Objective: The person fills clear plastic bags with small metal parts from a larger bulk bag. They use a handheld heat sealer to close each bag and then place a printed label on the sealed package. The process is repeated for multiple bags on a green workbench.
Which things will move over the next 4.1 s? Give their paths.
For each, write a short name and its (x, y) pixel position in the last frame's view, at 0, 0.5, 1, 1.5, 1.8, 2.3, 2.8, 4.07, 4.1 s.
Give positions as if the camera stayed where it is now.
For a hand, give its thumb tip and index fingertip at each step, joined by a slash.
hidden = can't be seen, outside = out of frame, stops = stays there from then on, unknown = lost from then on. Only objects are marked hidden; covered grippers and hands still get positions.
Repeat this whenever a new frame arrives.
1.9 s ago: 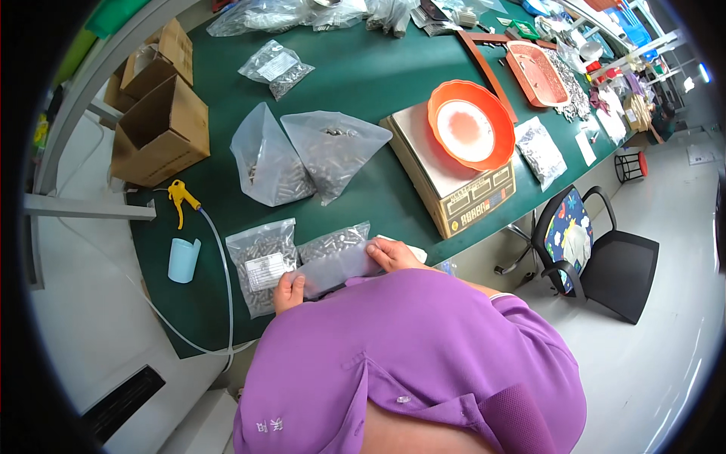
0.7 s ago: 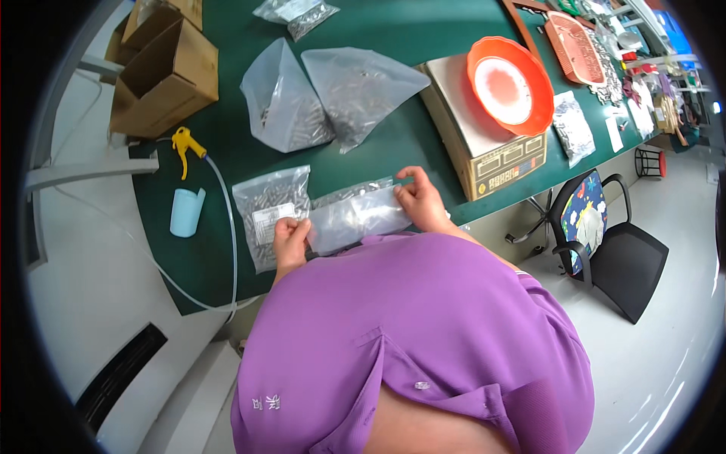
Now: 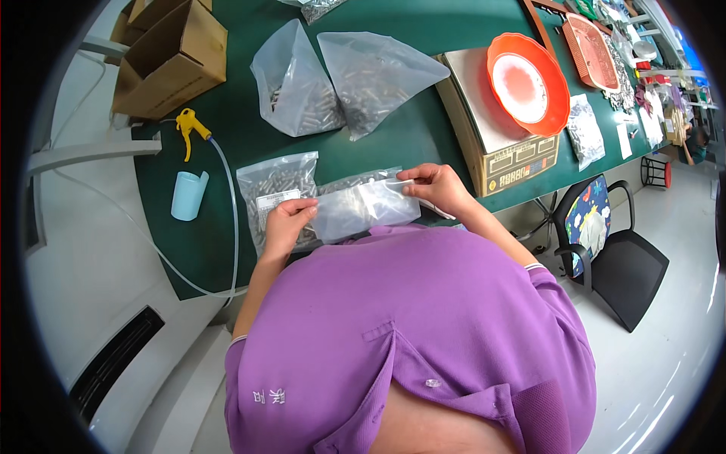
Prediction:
left hand: (315, 210)/(316, 203) (309, 211)/(311, 204) (311, 207)/(312, 200) (313, 218)/(315, 204) (312, 223)/(314, 215) (312, 208)/(312, 208) (311, 206)/(311, 205) (316, 226)/(325, 226) (317, 226)/(323, 226)
right hand: (406, 187)/(402, 178) (458, 161)/(459, 156) (398, 187)/(394, 179) (405, 193)/(397, 183) (408, 195)/(405, 190) (403, 178)/(399, 182) (405, 196)/(400, 187) (406, 194)/(407, 202) (406, 194)/(407, 202)

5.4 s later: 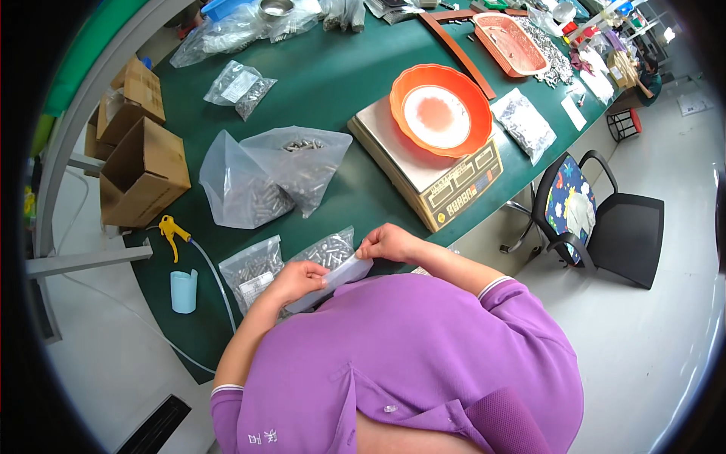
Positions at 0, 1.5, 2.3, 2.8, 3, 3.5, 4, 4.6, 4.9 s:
clear plastic bag of metal parts: (330, 263) (336, 259) (336, 258) (339, 272) (339, 274) (325, 270) (331, 280) (340, 257) (337, 259)
white stapler-like handheld sealer: hidden (336, 210) (341, 216) (322, 232) (321, 231) (316, 230) (300, 244) (285, 255) (279, 259)
left hand: (326, 282)/(327, 276) (336, 268)/(335, 263) (337, 265)/(335, 263) (335, 268)/(323, 250) (335, 267)/(322, 251) (316, 282)/(313, 275) (315, 277)/(306, 269) (299, 291)/(296, 287) (299, 290)/(293, 288)
right hand: (358, 255)/(363, 255) (325, 213)/(334, 183) (327, 219)/(339, 204) (312, 235)/(330, 225) (310, 234)/(325, 222) (303, 236)/(321, 223) (287, 249)/(307, 236) (272, 260)/(296, 245) (266, 266)/(291, 251)

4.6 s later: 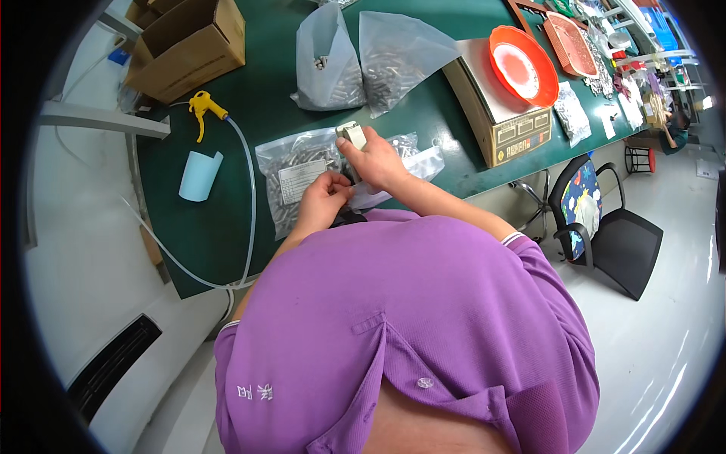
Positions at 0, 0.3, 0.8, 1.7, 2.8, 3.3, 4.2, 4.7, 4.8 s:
clear plastic bag of metal parts: (406, 162) (400, 163) (399, 163) (403, 169) (392, 137) (397, 143) (401, 137) (372, 148) (372, 148)
white stapler-like handheld sealer: (353, 143) (344, 145) (342, 146) (450, 140) (461, 147) stops
left hand: (349, 190)/(346, 186) (350, 189)/(342, 186) (346, 189)/(340, 183) (356, 195)/(351, 193) (376, 180)/(367, 145) (381, 195)/(362, 156) (393, 195)/(358, 155) (211, 205)/(209, 215) (197, 198)/(200, 208)
right hand: (339, 143)/(360, 140) (329, 149)/(353, 145) (328, 150)/(349, 148) (445, 146)/(450, 126) (380, 172)/(375, 138) (397, 166)/(416, 137) (406, 160)/(404, 131) (389, 173)/(375, 145) (392, 172)/(377, 145)

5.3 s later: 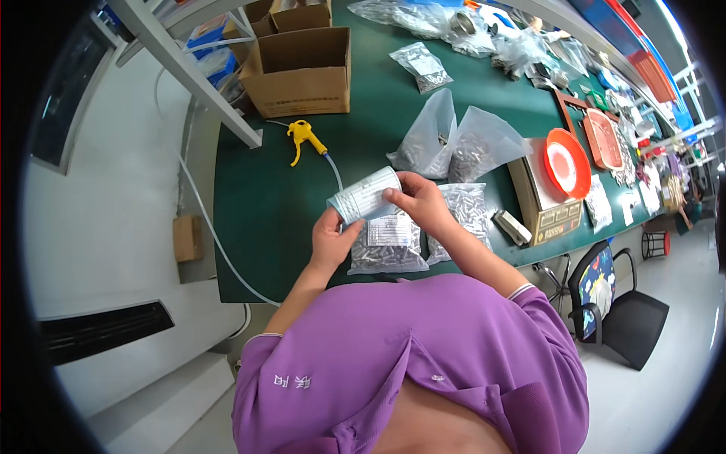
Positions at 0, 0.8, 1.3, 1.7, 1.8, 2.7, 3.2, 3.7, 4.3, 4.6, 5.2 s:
blue-backed label strip: (365, 195) (392, 196) (371, 194) (368, 192) (378, 214) (386, 224) (387, 219) (389, 218) (332, 198) (287, 204) (286, 210)
white printed label: (369, 195) (392, 200) (376, 217) (376, 216) (379, 224) (386, 227) (386, 223) (388, 221) (450, 242) (478, 226) (457, 221)
left hand: (360, 222)/(355, 202) (357, 198)/(368, 191) (343, 180)/(356, 166) (333, 167)/(349, 161) (357, 193)/(377, 192) (373, 201)/(393, 205) (371, 201)/(393, 205) (371, 201)/(391, 203) (304, 184)/(317, 181) (282, 206)/(278, 201) (288, 216)/(278, 206)
right hand: (387, 195)/(389, 181) (414, 217)/(418, 209) (409, 236)/(412, 228) (406, 230)/(411, 200) (402, 229)/(404, 200) (408, 223)/(406, 208) (408, 221)/(406, 208) (410, 219)/(409, 208) (482, 224)/(484, 223) (492, 217)/(498, 209) (469, 217)/(484, 202)

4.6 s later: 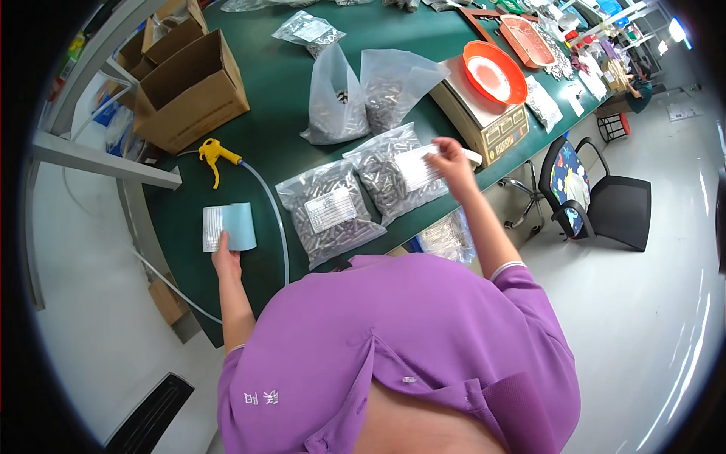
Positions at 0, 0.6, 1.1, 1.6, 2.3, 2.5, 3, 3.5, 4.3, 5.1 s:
clear plastic bag of metal parts: (395, 173) (395, 173) (395, 173) (395, 173) (395, 173) (395, 173) (395, 173) (395, 173) (395, 173) (395, 142)
clear plastic bag of metal parts: (395, 86) (395, 86) (395, 86) (395, 86) (395, 86) (395, 86) (395, 86) (391, 94) (398, 140) (394, 186)
blue-backed label strip: (229, 227) (231, 233) (231, 234) (231, 233) (252, 197) (271, 164) (271, 144) stops
white printed label: (417, 167) (395, 170) (396, 169) (398, 169) (401, 168) (401, 168) (401, 168) (401, 168) hidden (392, 146)
left hand: (223, 232)/(219, 228) (234, 238)/(222, 233) (235, 239)/(222, 233) (235, 240)/(223, 233) (247, 202)/(238, 189) (257, 163)/(245, 158) (346, 109)/(346, 90) (387, 69)/(384, 64) (407, 91)/(412, 90) (382, 170)/(383, 169)
right hand: (428, 153)/(433, 141) (406, 161)/(416, 140) (383, 192)/(380, 169) (377, 180)/(381, 152) (390, 190)/(380, 186) (388, 190)/(380, 186) (431, 118)/(430, 93) (409, 110)/(402, 96) (403, 202)/(383, 176) (396, 163)/(380, 132)

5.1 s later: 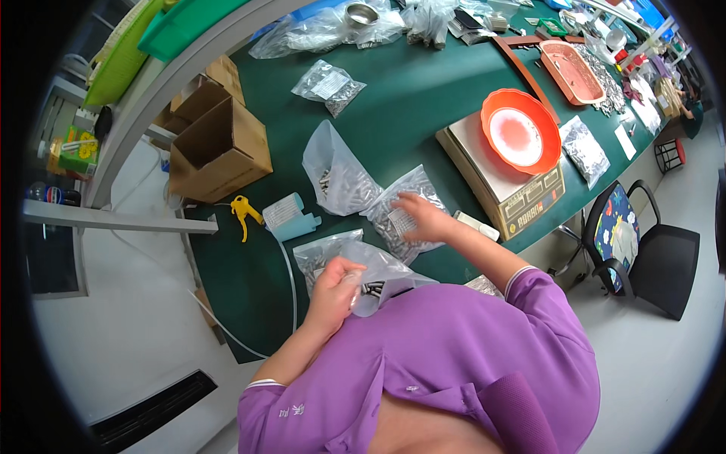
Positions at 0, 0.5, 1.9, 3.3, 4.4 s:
clear plastic bag of metal parts: (406, 216) (413, 214) (390, 168) (374, 127) (374, 127)
clear plastic bag of metal parts: (380, 278) (371, 264) (376, 258) (403, 248) (408, 239)
clear plastic bag of metal parts: (338, 174) (336, 173) (311, 185) stops
white printed label: (403, 220) hidden (392, 163) (374, 119) (374, 119)
left hand: (360, 272)/(363, 270) (358, 261)/(363, 260) (353, 258)/(359, 258) (356, 258)/(360, 252) (368, 249)/(375, 237)
right hand: (407, 236)/(392, 205) (365, 215)/(365, 164) (401, 198)/(376, 169) (461, 256)/(458, 249) (437, 242)/(438, 213)

